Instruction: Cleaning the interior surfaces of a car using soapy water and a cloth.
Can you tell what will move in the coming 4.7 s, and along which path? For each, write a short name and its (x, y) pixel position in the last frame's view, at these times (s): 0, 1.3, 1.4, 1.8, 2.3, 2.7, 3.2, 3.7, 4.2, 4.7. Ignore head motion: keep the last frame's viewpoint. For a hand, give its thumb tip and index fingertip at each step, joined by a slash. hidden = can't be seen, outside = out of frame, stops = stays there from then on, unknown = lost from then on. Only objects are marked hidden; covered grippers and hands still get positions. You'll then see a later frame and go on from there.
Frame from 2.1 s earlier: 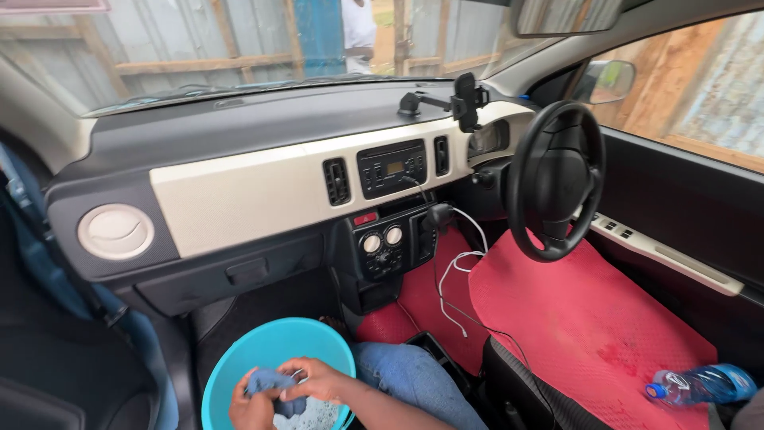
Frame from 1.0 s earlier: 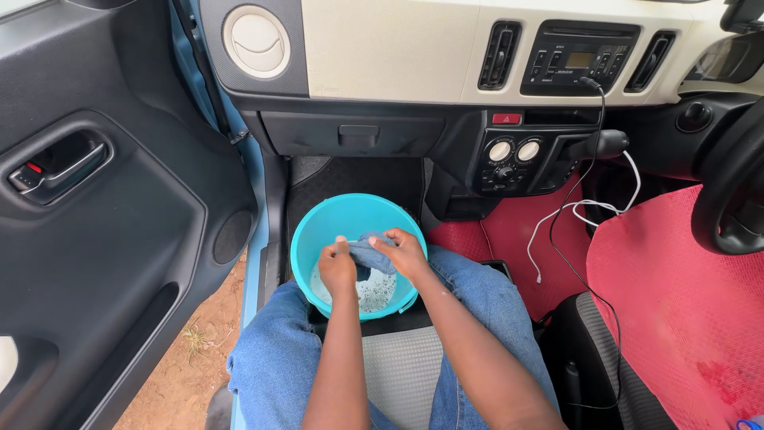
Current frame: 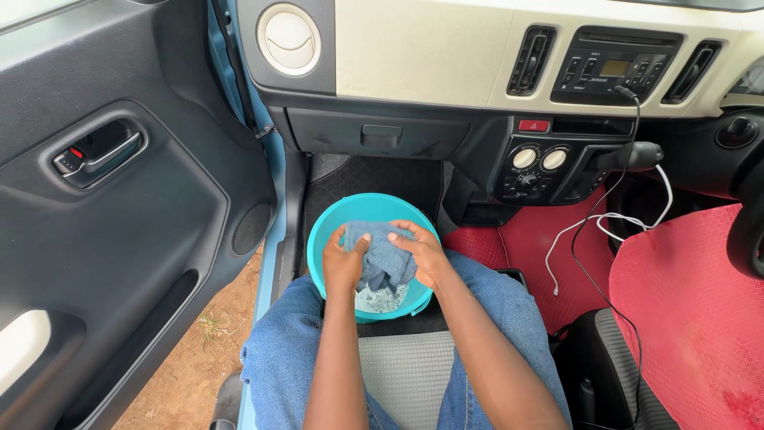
blue cleaning cloth: (380, 253) (457, 147) (554, 72) hidden outside outside outside outside outside outside
left hand: (368, 239)/(347, 226) (422, 138)/(455, 131) (523, 53)/(556, 45) unknown
right hand: (392, 235)/(388, 225) (556, 222)/(542, 212) (659, 209)/(643, 199) outside outside outside outside outside outside outside

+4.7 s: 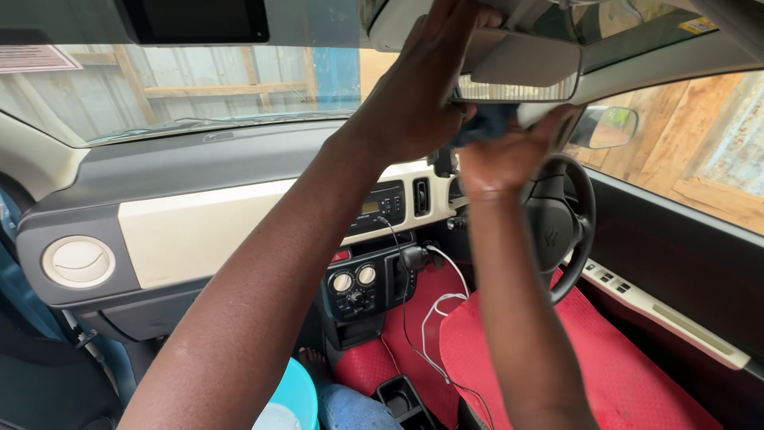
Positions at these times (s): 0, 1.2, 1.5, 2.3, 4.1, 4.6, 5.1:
blue cleaning cloth: (487, 123) (511, 124) (467, 114) (479, 151) (505, 125) (477, 149) (446, 176)
rear-view mirror: (516, 66) (494, 60) (496, 55) (483, 58) hidden hidden hidden
left hand: (472, 111)/(500, 16) (429, 77)/(430, 15) (426, 70)/(428, 9) (420, 72)/(421, 11) (411, 102)/(416, 118) unknown
right hand: (565, 105)/(521, 72) (530, 133)/(525, 99) (477, 125)/(475, 98) (486, 160)/(489, 125) (535, 97)/(537, 101) (548, 110)/(549, 113) (475, 158)/(475, 159)

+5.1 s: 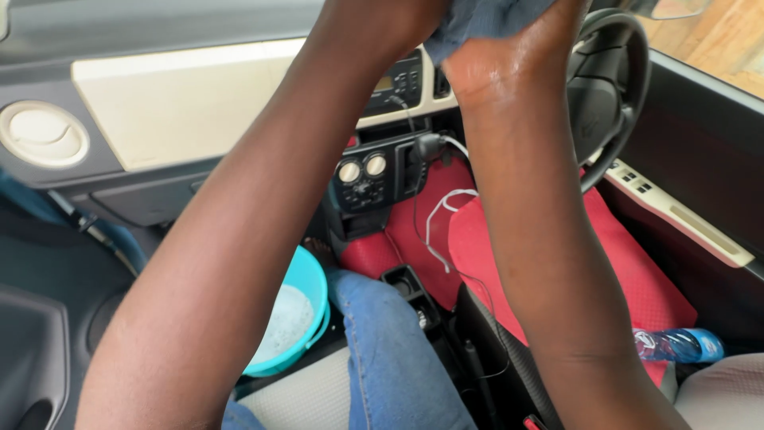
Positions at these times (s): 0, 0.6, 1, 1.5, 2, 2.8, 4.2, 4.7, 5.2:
blue cleaning cloth: (483, 20) (198, 253) (223, 300) (245, 316) (264, 307) (235, 316) (240, 303) (240, 302) (233, 294)
right hand: outside (187, 244)/(179, 217) (229, 290)/(225, 272) (242, 315)/(239, 299) (263, 311)/(262, 285) (244, 305)/(231, 311) (212, 292)/(212, 292) (222, 294)/(225, 292) (222, 255)/(201, 272)

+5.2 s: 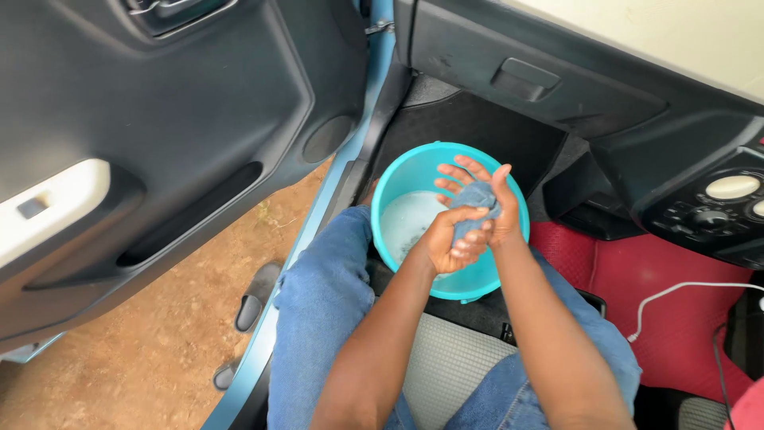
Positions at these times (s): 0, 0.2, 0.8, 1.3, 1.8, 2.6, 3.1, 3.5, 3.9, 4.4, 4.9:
blue cleaning cloth: (475, 209) (471, 216) (456, 213) (470, 206) (467, 224) (467, 214) (498, 184) (516, 189) (314, 111) hidden outside
blue car door with dark inner panel: (119, 125) (119, 125) (119, 125) (119, 125) (119, 125) (119, 125) (119, 125) (119, 125) (119, 125) outside outside
left hand: (477, 208)/(480, 222) (480, 214)/(478, 232) (468, 231)/(455, 238) (481, 220)/(471, 228) (486, 245)/(479, 247) (470, 232)/(448, 217) (489, 202)/(440, 149) outside outside outside outside
right hand: (506, 166)/(458, 160) (491, 181)/(462, 166) (453, 185)/(449, 191) (481, 166)/(444, 172) (451, 188)/(442, 192) (468, 194)/(485, 194) (485, 192)/(501, 173) (511, 170)/(506, 183) (316, 122)/(314, 63) unknown

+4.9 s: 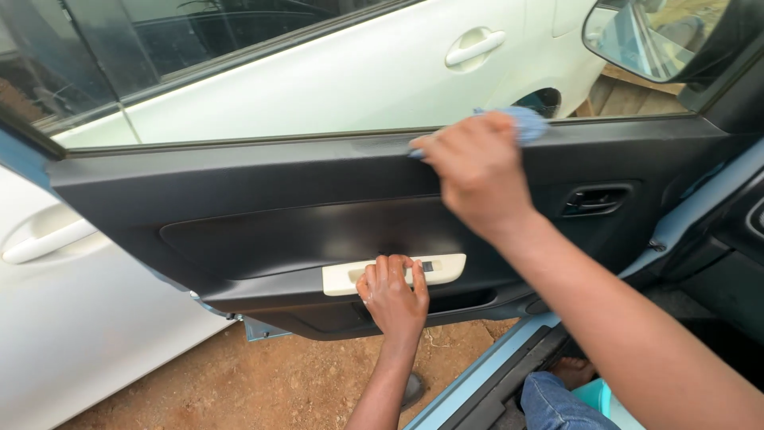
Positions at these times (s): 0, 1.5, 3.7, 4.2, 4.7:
blue cleaning cloth: (507, 127) (392, 132) outside outside outside
blue car door with dark inner panel: (394, 215) (408, 215) hidden hidden (418, 215)
left hand: (418, 261)/(409, 265) (434, 266)/(417, 263) unknown
right hand: (438, 156)/(427, 141) (380, 150)/(385, 103) (421, 286)/(415, 275) (439, 279)/(427, 274) outside

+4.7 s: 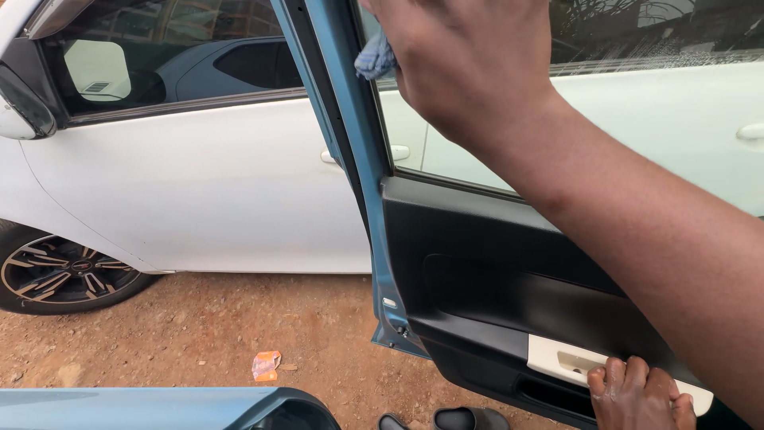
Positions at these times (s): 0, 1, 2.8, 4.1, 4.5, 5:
blue cleaning cloth: (377, 57) outside outside (726, 247) (597, 184) outside
blue car door with dark inner panel: (609, 293) (631, 329) (640, 316) (611, 284) (608, 289) (608, 289)
left hand: (671, 412)/(659, 407) outside/(691, 427) (507, 315)/(494, 335) (530, 302)/(530, 316) stops
right hand: (411, 26)/(411, 40) outside outside (702, 270)/(710, 234) (598, 218)/(614, 172) (742, 65)/outside

